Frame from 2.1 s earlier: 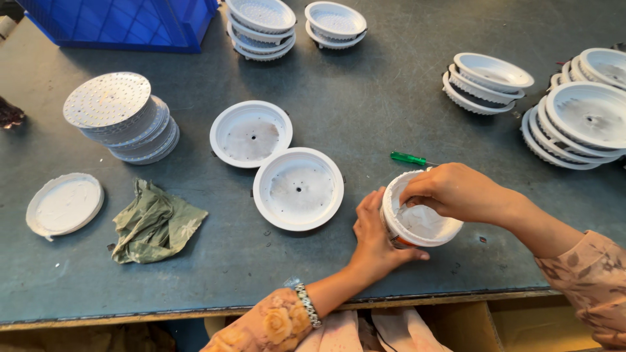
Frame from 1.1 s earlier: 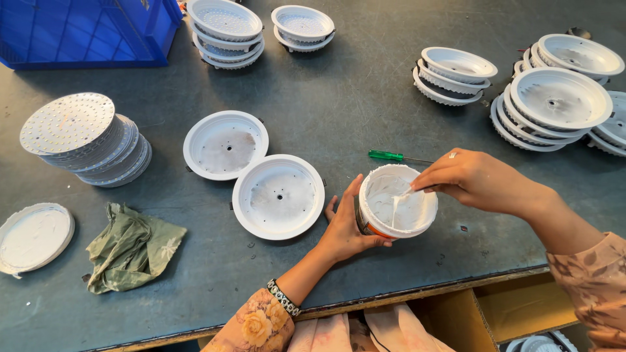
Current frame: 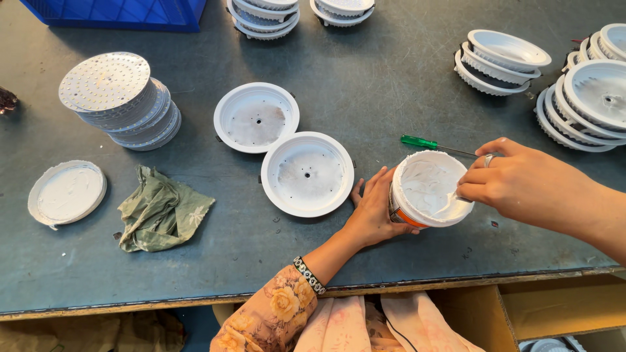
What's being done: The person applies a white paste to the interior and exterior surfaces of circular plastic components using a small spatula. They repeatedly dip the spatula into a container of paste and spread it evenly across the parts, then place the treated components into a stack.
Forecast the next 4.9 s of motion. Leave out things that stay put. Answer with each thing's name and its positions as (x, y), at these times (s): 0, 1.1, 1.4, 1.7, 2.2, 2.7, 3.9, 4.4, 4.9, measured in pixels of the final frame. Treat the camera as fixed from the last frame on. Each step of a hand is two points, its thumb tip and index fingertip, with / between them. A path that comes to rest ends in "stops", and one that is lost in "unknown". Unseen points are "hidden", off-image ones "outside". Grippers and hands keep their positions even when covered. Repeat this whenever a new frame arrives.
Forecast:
white paste tub with orange label: (428, 193) (429, 191) (429, 191) (429, 191) (429, 191) (427, 191) (462, 153) stops
small flat spatula: (456, 198) (444, 208) (450, 197) (462, 201) (479, 199) (473, 205) (487, 128) (342, 171) (331, 187)
round white plastic housing: (307, 174) (307, 174) (307, 174) (307, 174) (307, 174) (307, 174) (307, 174) (328, 190) (347, 203)
left hand: (418, 238)/(401, 171) (418, 235)/(400, 170) (418, 234)/(400, 170) (418, 234)/(401, 171) (417, 234)/(400, 170) (417, 235)/(399, 170) (405, 226)/(405, 203) (291, 171)/(288, 167) (312, 190)/(311, 182)
right hand: (489, 195)/(467, 193) (465, 209)/(446, 202) (472, 201)/(453, 189) (482, 207)/(466, 194) (486, 202)/(471, 188) (473, 208)/(459, 200) (503, 127)/(497, 127) (347, 172)/(342, 160) (341, 203)/(330, 189)

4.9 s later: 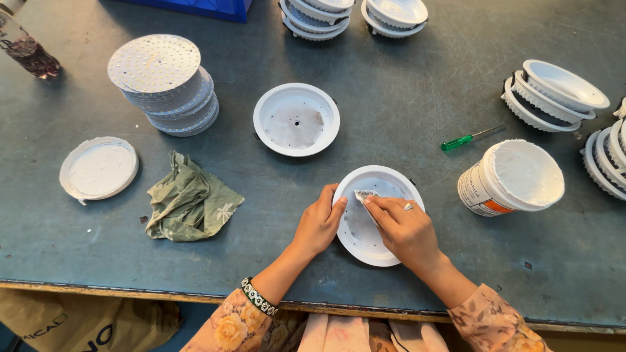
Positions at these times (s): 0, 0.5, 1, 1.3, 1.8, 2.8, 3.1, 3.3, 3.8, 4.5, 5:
small flat spatula: (368, 198) (376, 195) (390, 205) (399, 207) (393, 200) (361, 195) (365, 185) (356, 189) (345, 210) (354, 229) (382, 237)
right hand: (375, 216)/(368, 200) (387, 217)/(375, 200) (408, 226)/(394, 209) (417, 224)/(409, 207) (403, 207)/(397, 194) (376, 199)/(368, 189) (369, 188)/(368, 181) (363, 193)/(361, 187) (358, 215)/(352, 207) (379, 246)/(354, 237) (410, 249)/(393, 248)

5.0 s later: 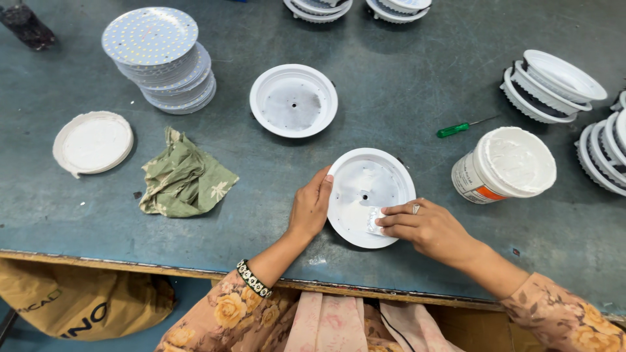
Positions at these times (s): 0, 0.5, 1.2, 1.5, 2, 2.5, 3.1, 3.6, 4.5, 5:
small flat spatula: (377, 220) (384, 184) (387, 195) (386, 200) (364, 189) (379, 182) (375, 179) (380, 222) (364, 186) (340, 199)
right hand: (403, 231)/(387, 230) (409, 192)/(392, 183) (406, 209)/(388, 199) (411, 210)/(391, 200) (387, 197)/(370, 188) (398, 188)/(383, 181) (395, 185)/(383, 179) (400, 235)/(381, 222) (385, 192)/(375, 183) (358, 214)/(343, 201)

